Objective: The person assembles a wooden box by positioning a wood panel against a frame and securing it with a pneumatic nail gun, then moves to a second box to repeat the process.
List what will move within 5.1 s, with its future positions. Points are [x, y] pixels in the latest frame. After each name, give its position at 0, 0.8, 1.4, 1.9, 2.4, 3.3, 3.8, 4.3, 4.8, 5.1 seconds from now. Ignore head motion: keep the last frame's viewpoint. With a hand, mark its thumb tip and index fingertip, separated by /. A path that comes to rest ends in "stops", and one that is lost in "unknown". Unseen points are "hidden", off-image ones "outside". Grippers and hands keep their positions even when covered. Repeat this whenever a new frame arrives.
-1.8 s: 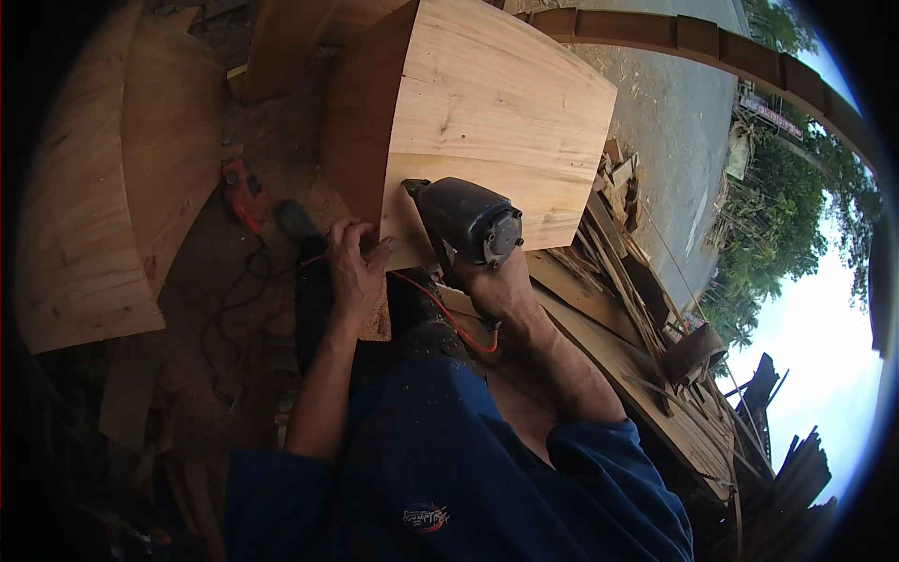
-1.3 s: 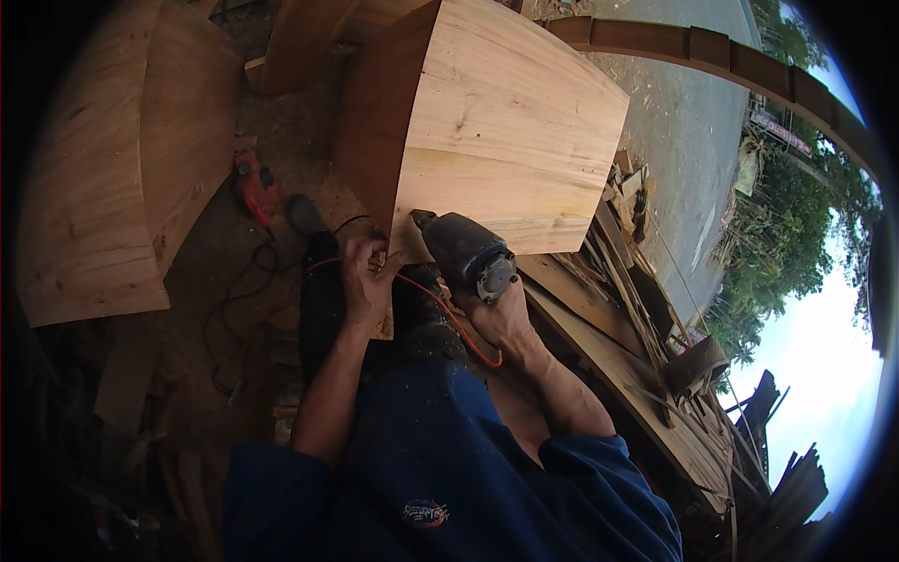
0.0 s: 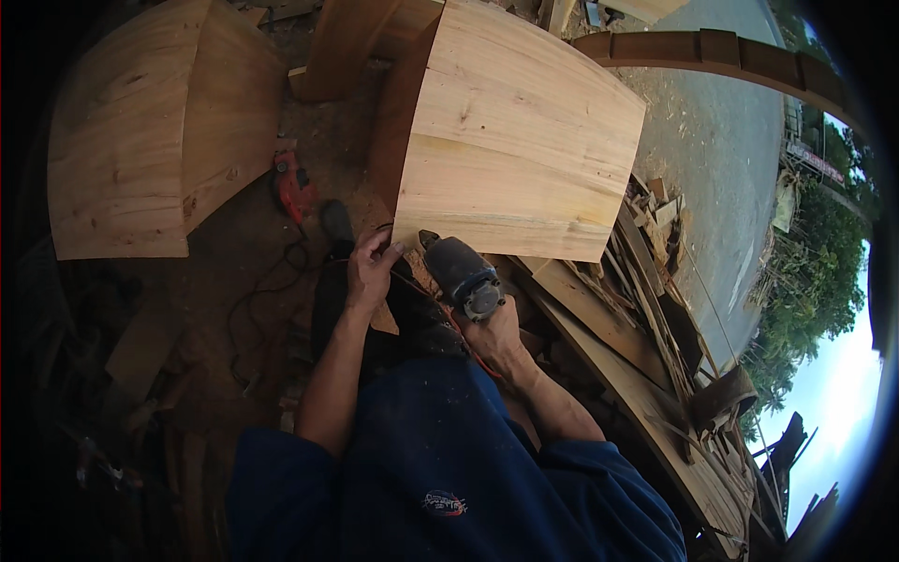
blue and grey pneumatic nail gun: [461, 277] [454, 274] [446, 279] [439, 279] [439, 284] [495, 341] [529, 350] [577, 324] [617, 285] [634, 278]
left hand: [403, 244]/[394, 230] [405, 244]/[397, 228] [380, 178]/[388, 169] [381, 190]/[387, 175] [376, 194]/[377, 175] [405, 190]/[387, 162] [572, 141]/[586, 116] [608, 87]/[598, 76] [604, 85]/[605, 70] [522, 36]/[513, 29]
right hand: [449, 307]/[457, 289] [440, 301]/[445, 279] [434, 308]/[440, 293] [429, 310]/[437, 294] [428, 314]/[436, 299] [482, 357]/[508, 340] [514, 364]/[516, 361] [564, 333]/[579, 327] [608, 290]/[612, 292] [623, 286]/[625, 284]

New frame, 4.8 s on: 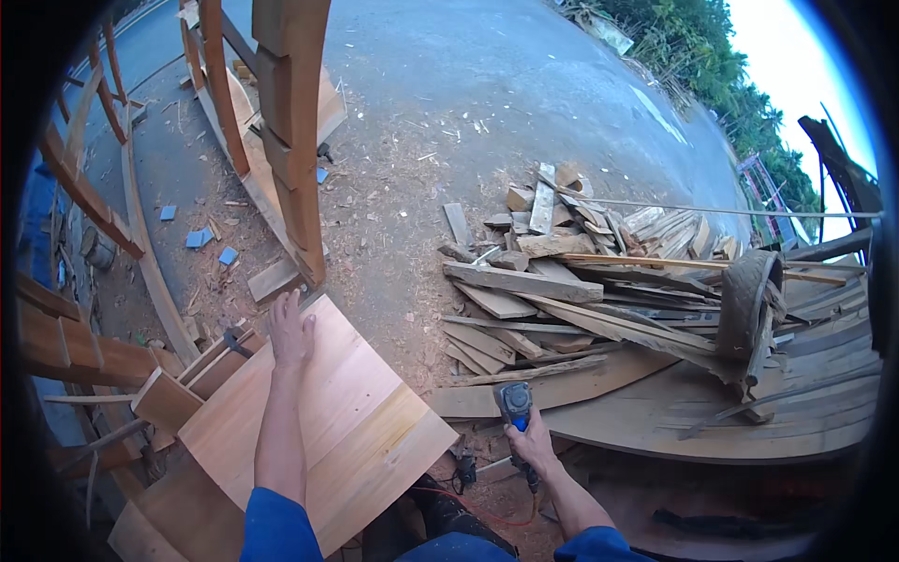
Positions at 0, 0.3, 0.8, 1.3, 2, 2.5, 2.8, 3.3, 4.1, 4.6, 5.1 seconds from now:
blue and grey pneumatic nail gun: [515, 410] [519, 394] [505, 383] [354, 441] [345, 450] stops
left hand: [304, 314]/[292, 302] [233, 374]/[226, 376] [236, 367]/[234, 372] [237, 363]/[234, 372] [225, 366]/[222, 376] [236, 360]/[235, 372] [245, 368]/[240, 373] [288, 345]/[276, 351] stops
right hand: [511, 425]/[524, 413] [517, 412]/[521, 403] [504, 407]/[505, 394] [370, 479]/[349, 449] [473, 419]/[441, 420] [476, 411]/[455, 411] [442, 466]/[451, 438] [501, 391]/[477, 401] [501, 388]/[475, 404] [467, 428]/[483, 404] [508, 399]/[479, 405]

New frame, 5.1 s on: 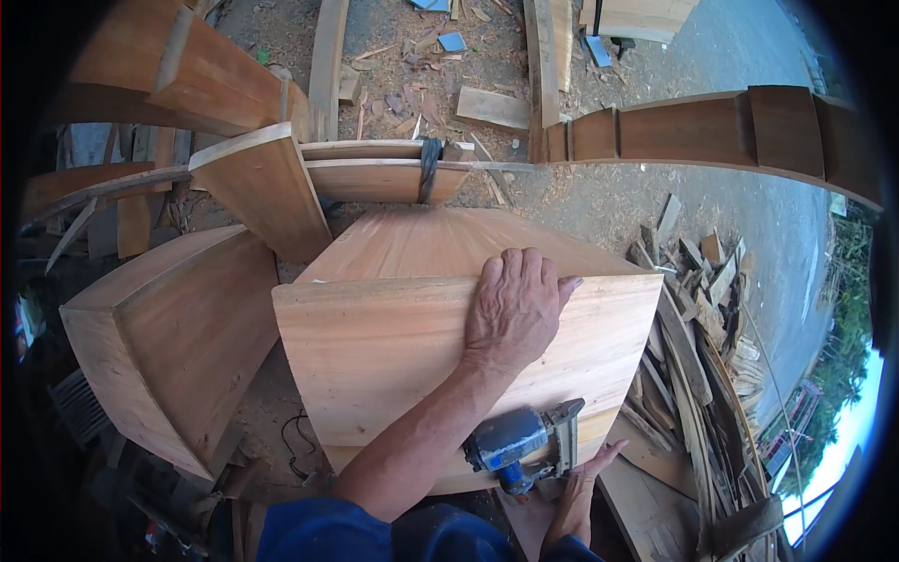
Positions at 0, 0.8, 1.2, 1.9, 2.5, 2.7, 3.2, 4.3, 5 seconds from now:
blue and grey pneumatic nail gun: [521, 444] [521, 444] [523, 441] [430, 413] [364, 373] [375, 375] [384, 376] [415, 376] [421, 368]
left hand: [574, 290]/[539, 284] [571, 285]/[537, 279] [581, 285]/[547, 278] [570, 288]/[545, 287] [563, 312]/[541, 311] [558, 308]/[535, 306] [554, 299]/[532, 298] [560, 298]/[540, 288] [539, 300]/[519, 282]
right hand: [627, 447]/[593, 421] [586, 481]/[615, 467] [499, 473]/[543, 454] [527, 442]/[466, 345] [442, 389]/[395, 320] [449, 390]/[412, 324] [452, 384]/[417, 314] [484, 392]/[423, 316] [490, 357]/[477, 318]

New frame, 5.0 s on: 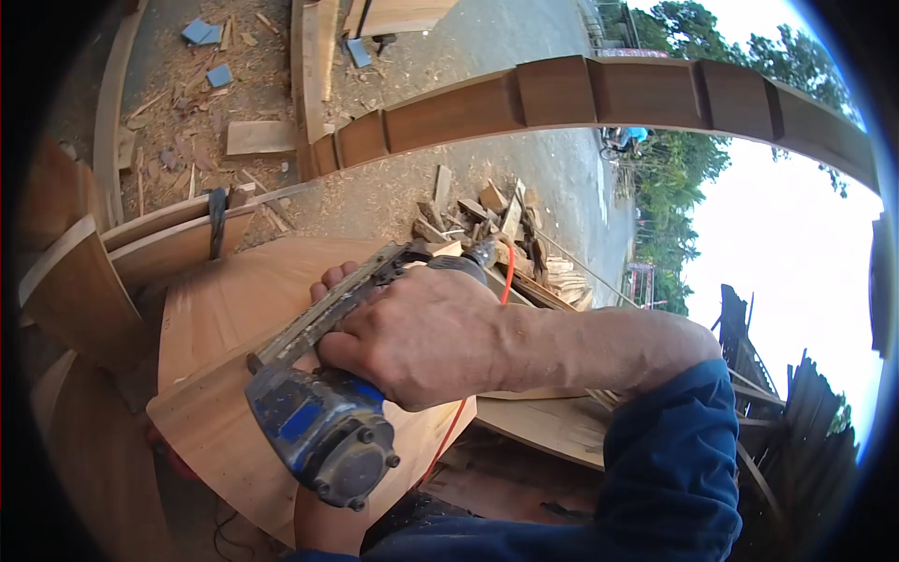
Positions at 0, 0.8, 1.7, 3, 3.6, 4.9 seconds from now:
blue and grey pneumatic nail gun: [326, 400] [477, 349] [414, 436] stops
left hand: [378, 308]/[356, 299] [373, 275]/[356, 265] [424, 246]/[396, 231] [299, 278]/[292, 256] [350, 321]/[335, 305] [328, 306]/[311, 288]
right hand: [374, 366]/[348, 340] [495, 394]/[501, 341] [465, 412]/[451, 403] [471, 403]/[464, 394] [447, 267]/[446, 254] [481, 291]/[491, 259]

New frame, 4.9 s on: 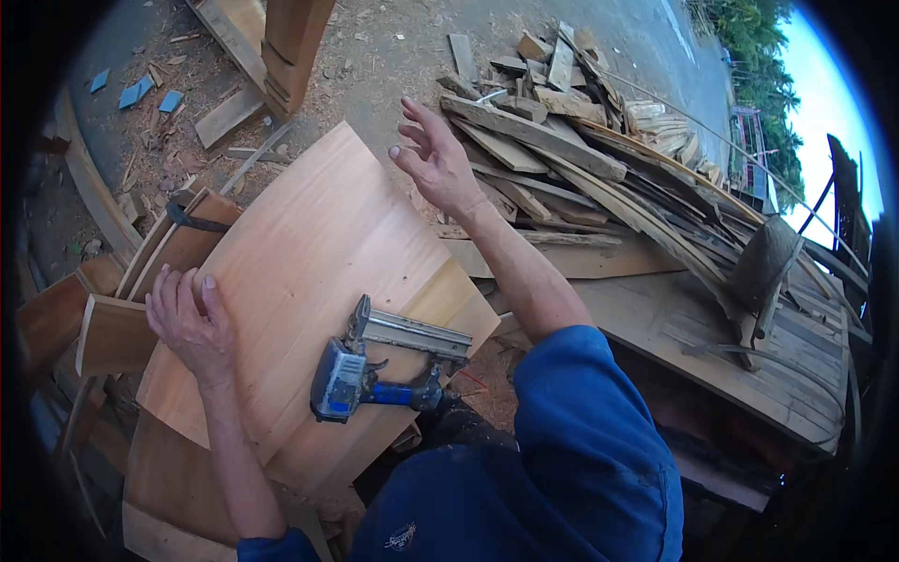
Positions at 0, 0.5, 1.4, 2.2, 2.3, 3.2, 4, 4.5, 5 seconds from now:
blue and grey pneumatic nail gun: [377, 370] [360, 380] [440, 76] [377, 30] [359, 36] [355, 60] [305, 181] [263, 220] [245, 197]
left hand: [209, 278]/[192, 269] [172, 285]/[161, 283] [206, 283]/[184, 271] [368, 150]/[334, 142] [369, 161]/[332, 151] [372, 153]/[346, 156] [397, 140]/[372, 130] [398, 119]/[373, 109] [364, 150]/[368, 117]
right hand: [398, 166]/[408, 116] [379, 416]/[376, 406] [482, 133]/[496, 79] [413, 47]/[388, 7] [394, 54]/[374, 29] [399, 55]/[357, 56] [318, 147]/[235, 165] [270, 203]/[195, 221] [261, 222]/[178, 233]

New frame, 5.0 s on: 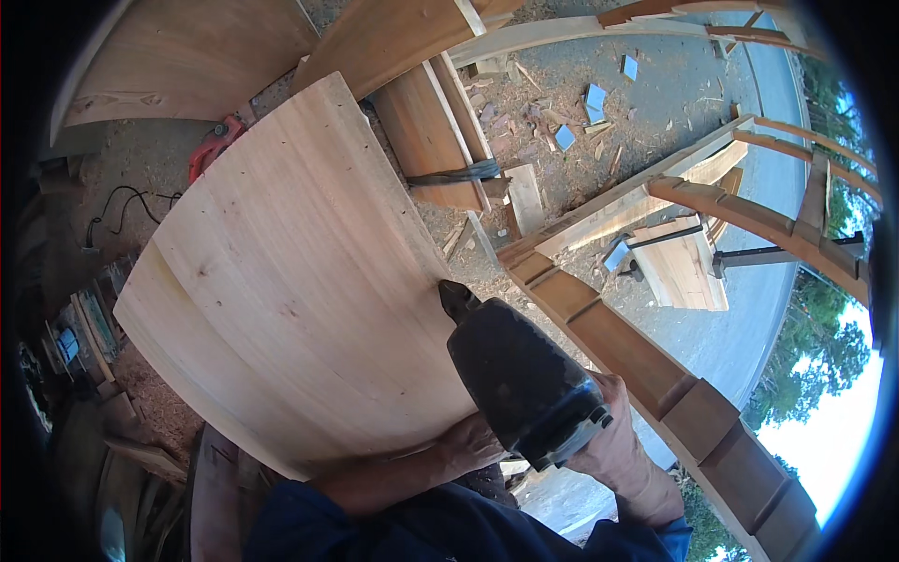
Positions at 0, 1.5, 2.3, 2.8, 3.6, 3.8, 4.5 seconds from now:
blue and grey pneumatic nail gun: [523, 379] [508, 425] [503, 413] [511, 431] [508, 425] [509, 448] [516, 448]
left hand: [511, 435]/[533, 435] [516, 455]/[532, 433] [518, 453]/[539, 433] [511, 449]/[532, 428] [507, 447]/[529, 427] [503, 436]/[526, 416] [503, 452]/[527, 432]
right hand: [522, 442]/[545, 352] [521, 464]/[539, 392] [510, 452]/[529, 373] [521, 468]/[540, 391] [529, 455]/[539, 393] [529, 470]/[539, 417] [534, 469]/[543, 416]

